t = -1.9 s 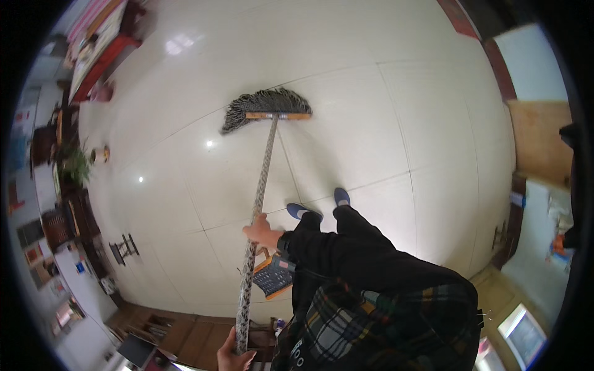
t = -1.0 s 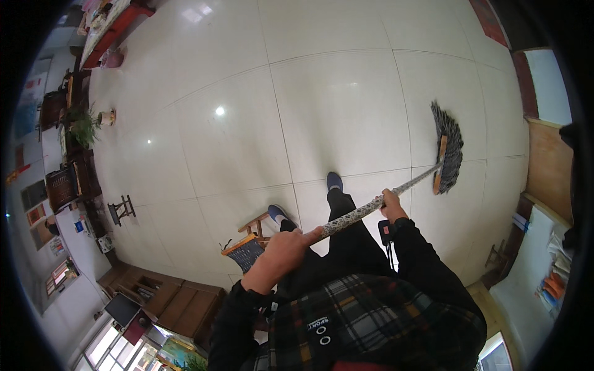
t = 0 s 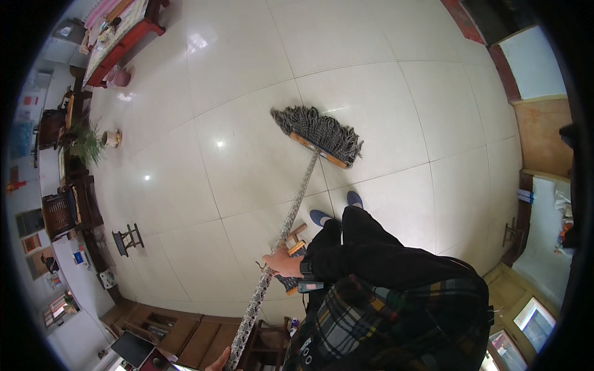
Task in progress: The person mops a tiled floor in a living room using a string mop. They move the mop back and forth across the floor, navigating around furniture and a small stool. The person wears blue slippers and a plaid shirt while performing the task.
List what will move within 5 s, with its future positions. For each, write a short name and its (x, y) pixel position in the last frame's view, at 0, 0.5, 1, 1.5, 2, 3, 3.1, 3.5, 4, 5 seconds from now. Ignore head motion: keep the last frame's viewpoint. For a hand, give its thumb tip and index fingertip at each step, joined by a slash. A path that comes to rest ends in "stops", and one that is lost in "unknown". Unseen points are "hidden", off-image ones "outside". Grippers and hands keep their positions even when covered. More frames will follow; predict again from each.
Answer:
grey string mop with patterned handle: (316, 155) (343, 90) (348, 14) (290, 36) (268, 21) outside outside (216, 44) (198, 124) (200, 16)
left hand: outside/(227, 350) (283, 291)/(269, 269) (317, 107)/(304, 99) (277, 215)/(259, 193) (203, 154)/(201, 141) (223, 33)/(219, 31) (217, 44)/(213, 44) (254, 145)/(231, 146) (349, 286)/(297, 300) (209, 71)/(200, 80)
right hand: (263, 258)/(272, 257) (308, 182)/(314, 180) (334, 70)/(336, 73) (283, 132)/(283, 137) (263, 104)/(260, 102) (269, 31)/(266, 29) (261, 39)/(259, 38) (257, 125)/(258, 124) (249, 221)/(262, 214) (217, 67)/(227, 66)

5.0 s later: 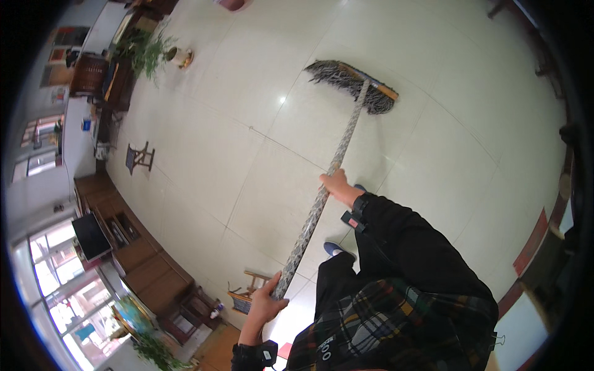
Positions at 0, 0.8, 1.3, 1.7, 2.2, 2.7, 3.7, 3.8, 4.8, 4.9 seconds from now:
grey string mop with patterned handle: (365, 87) (404, 71) (357, 143) (270, 191) (286, 153) (402, 103) (330, 11) (302, 20) (209, 161) (216, 141)
left hand: (287, 301)/(278, 273) (336, 253)/(342, 223) (247, 312)/(247, 291) outside/(222, 360) (203, 328)/(199, 309) (261, 227)/(273, 205) (271, 146)/(266, 126) (256, 173)/(248, 153) (188, 345)/(185, 333) (184, 330)/(183, 318)
right hand: (321, 176)/(333, 175) (385, 150)/(394, 149) (322, 230)/(322, 227) (256, 290)/(264, 281) (247, 230)/(267, 225) (357, 155)/(356, 160) (321, 82)/(325, 85) (297, 96)/(301, 98) (211, 263)/(229, 251) (210, 244)/(228, 237)

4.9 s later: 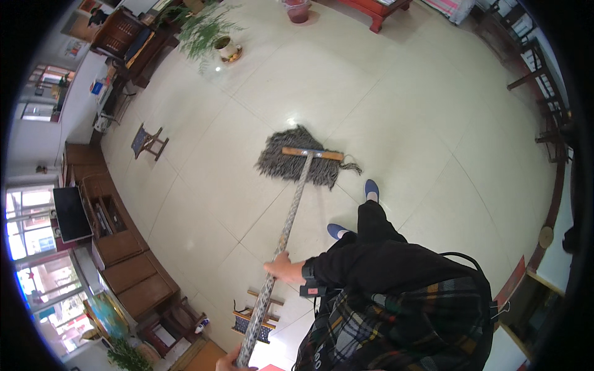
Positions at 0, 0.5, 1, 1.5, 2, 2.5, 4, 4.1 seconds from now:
grey string mop with patterned handle: (309, 158) (356, 68) (367, 27) (390, 73) (271, 104) (203, 135) outside outside
left hand: (257, 368)/(248, 352) (315, 229)/(299, 205) (353, 132)/(341, 119) (300, 175)/(303, 153) (222, 303)/(210, 282) (196, 349)/(183, 329) (266, 50)/(261, 46) (274, 45)/(268, 42)
right hand: (265, 265)/(281, 258) (324, 149)/(333, 150) (355, 88)/(362, 93) (354, 143)/(357, 142) (258, 221)/(256, 219) (192, 243)/(207, 236) (297, 46)/(308, 50) (301, 40)/(311, 44)

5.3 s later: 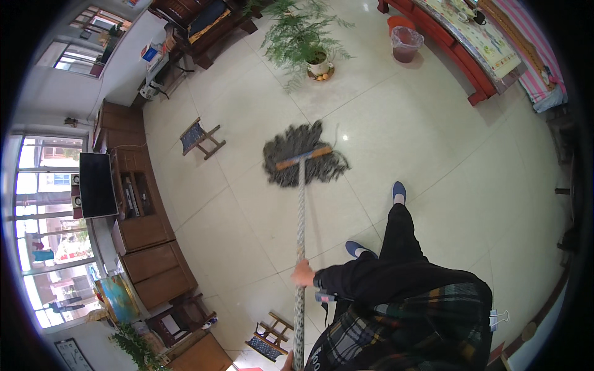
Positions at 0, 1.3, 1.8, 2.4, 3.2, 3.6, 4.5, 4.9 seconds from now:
grey string mop with patterned handle: (303, 162) (384, 61) (400, 38) (428, 41) (349, 178) (305, 213) (417, 131) (385, 178)
pink waste bin with plastic liner: (406, 44) (406, 44) (406, 44) (433, 22) (422, 48) stops
left hand: (307, 357)/(291, 343) (404, 242)/(381, 224) (433, 177)/(406, 157) (418, 158)/(404, 137) outside/(275, 350) outside (342, 280)/(347, 254) (289, 329)/(291, 310)
right hand: (303, 280)/(302, 276) (369, 155)/(378, 154) (389, 113)/(395, 114) (408, 105)/(413, 108) (319, 293)/(317, 287) (278, 318)/(291, 308) (385, 196)/(386, 197) (345, 255)/(345, 252)

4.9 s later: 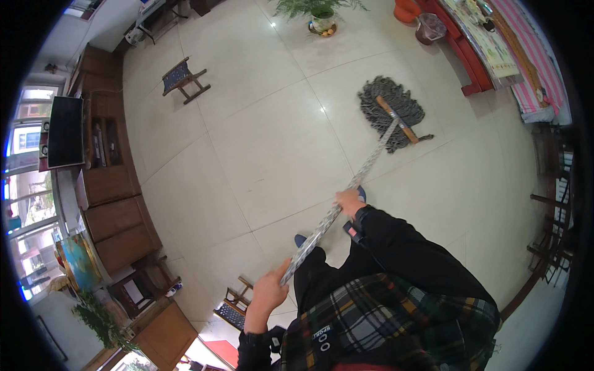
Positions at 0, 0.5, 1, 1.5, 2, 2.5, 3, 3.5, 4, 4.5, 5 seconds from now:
grey string mop with patterned handle: (395, 122) (293, 194) (343, 139) (418, 123) (404, 201) (313, 246) (353, 198) (418, 180) (417, 270) (333, 311) (301, 313)
left hand: (284, 287)/(287, 261) outside/(212, 360) (257, 340)/(247, 319) (331, 284)/(332, 258) (281, 333)/(285, 315) outside (279, 367)/(269, 352) (342, 325)/(342, 304) (316, 354)/(324, 339) outside outside
right hand: (338, 207)/(338, 203) (248, 295)/(252, 289) (277, 243)/(290, 239) (364, 188)/(370, 191) (333, 261)/(335, 257) (262, 321)/(265, 315) (293, 288)/(305, 283) (372, 232)/(380, 230) (373, 284)/(372, 283) (293, 337)/(291, 335) (260, 343)/(269, 336)

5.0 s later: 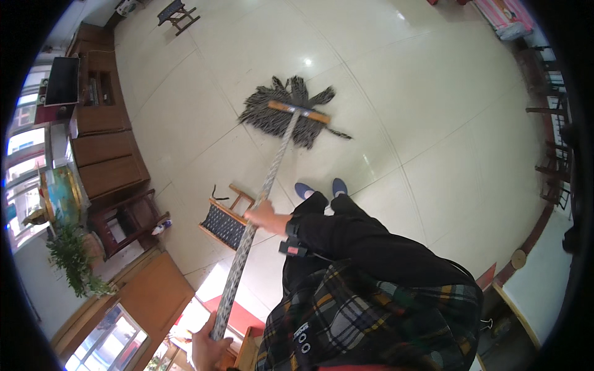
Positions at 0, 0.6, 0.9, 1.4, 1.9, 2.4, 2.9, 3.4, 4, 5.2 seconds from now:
grey string mop with patterned handle: (296, 115) (400, 97) (421, 135) (368, 198) (281, 204) (368, 187) (413, 233) (345, 274) (283, 273) (208, 303)
left hand: (231, 340)/(215, 314) (321, 261)/(321, 232) (324, 264)/(332, 239) (242, 299)/(250, 284) (196, 356)/(190, 341) (242, 328)/(241, 308) (289, 316)/(301, 299) (218, 328)/(226, 317) (186, 354)/(182, 342) (182, 340)/(176, 329)
right hand: (248, 213)/(262, 208) (358, 157)/(361, 160) (378, 180)/(377, 181) (317, 236)/(319, 232) (229, 267)/(238, 263) (290, 231)/(299, 228) (356, 244)/(356, 243) (289, 281)/(293, 276) (228, 280)/(232, 279) (273, 266)/(275, 267)

